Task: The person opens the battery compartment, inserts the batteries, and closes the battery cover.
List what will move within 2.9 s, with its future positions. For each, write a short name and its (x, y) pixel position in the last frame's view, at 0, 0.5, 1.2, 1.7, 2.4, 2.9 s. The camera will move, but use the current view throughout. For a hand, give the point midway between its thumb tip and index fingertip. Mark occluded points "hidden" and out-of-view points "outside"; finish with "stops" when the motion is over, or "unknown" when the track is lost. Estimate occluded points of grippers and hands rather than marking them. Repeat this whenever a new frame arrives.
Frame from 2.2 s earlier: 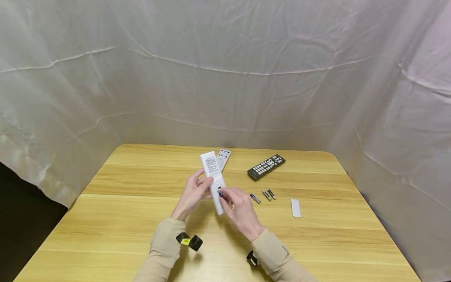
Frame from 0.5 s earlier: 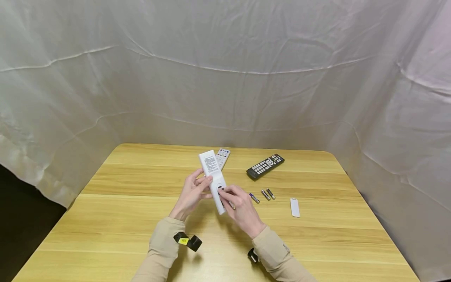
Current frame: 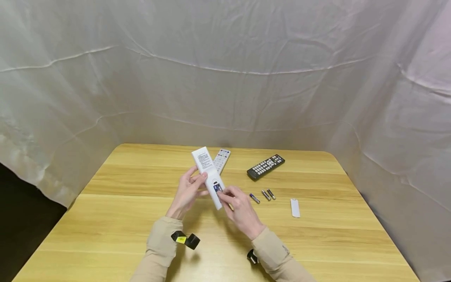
right hand: (219, 198) (220, 197) (221, 194) (221, 196) (222, 194) (231, 188)

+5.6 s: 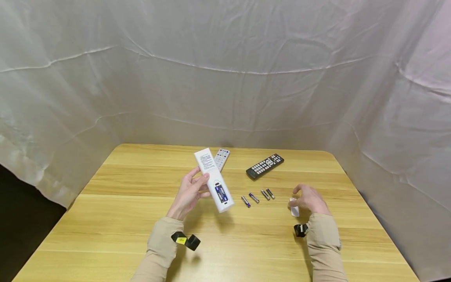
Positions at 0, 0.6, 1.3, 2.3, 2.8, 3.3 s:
white battery cover: (295, 208) (294, 207) (294, 207) (281, 187) (264, 183) (247, 183)
right hand: (293, 200) (294, 202) (293, 204) (280, 183) (263, 180) (247, 182)

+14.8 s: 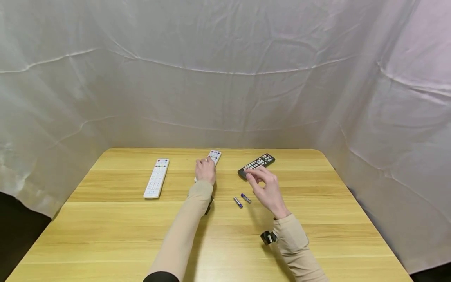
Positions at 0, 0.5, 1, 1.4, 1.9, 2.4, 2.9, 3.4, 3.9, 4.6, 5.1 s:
white remote control: (212, 161) (215, 160) (212, 165) (213, 168) (211, 174) (211, 179) (213, 179) (217, 182) (219, 183) (220, 184) (222, 185)
left hand: (212, 163) (214, 161) (214, 160) (213, 162) (212, 169) (211, 174) (212, 172) (214, 172) (217, 173) (219, 174) (220, 175)
right hand: (247, 174) (247, 174) (247, 174) (247, 174) (246, 174) (245, 175) (245, 176) (236, 182) (225, 191) (223, 195) (224, 196)

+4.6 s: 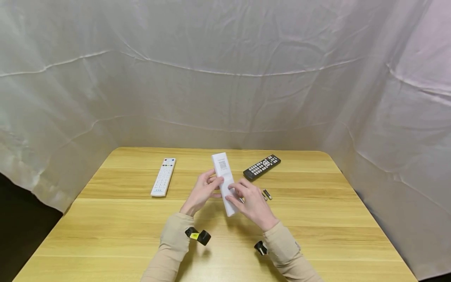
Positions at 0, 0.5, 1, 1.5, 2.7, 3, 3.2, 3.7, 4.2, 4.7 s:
white battery cover: (231, 197) (232, 196) (233, 198) (233, 199) (234, 201) (233, 199) (233, 197) (234, 196) (240, 193) (255, 191)
right hand: (229, 194) (230, 195) (232, 195) (232, 196) (233, 198) (232, 198) (232, 197) (233, 197) (239, 192) (255, 188)

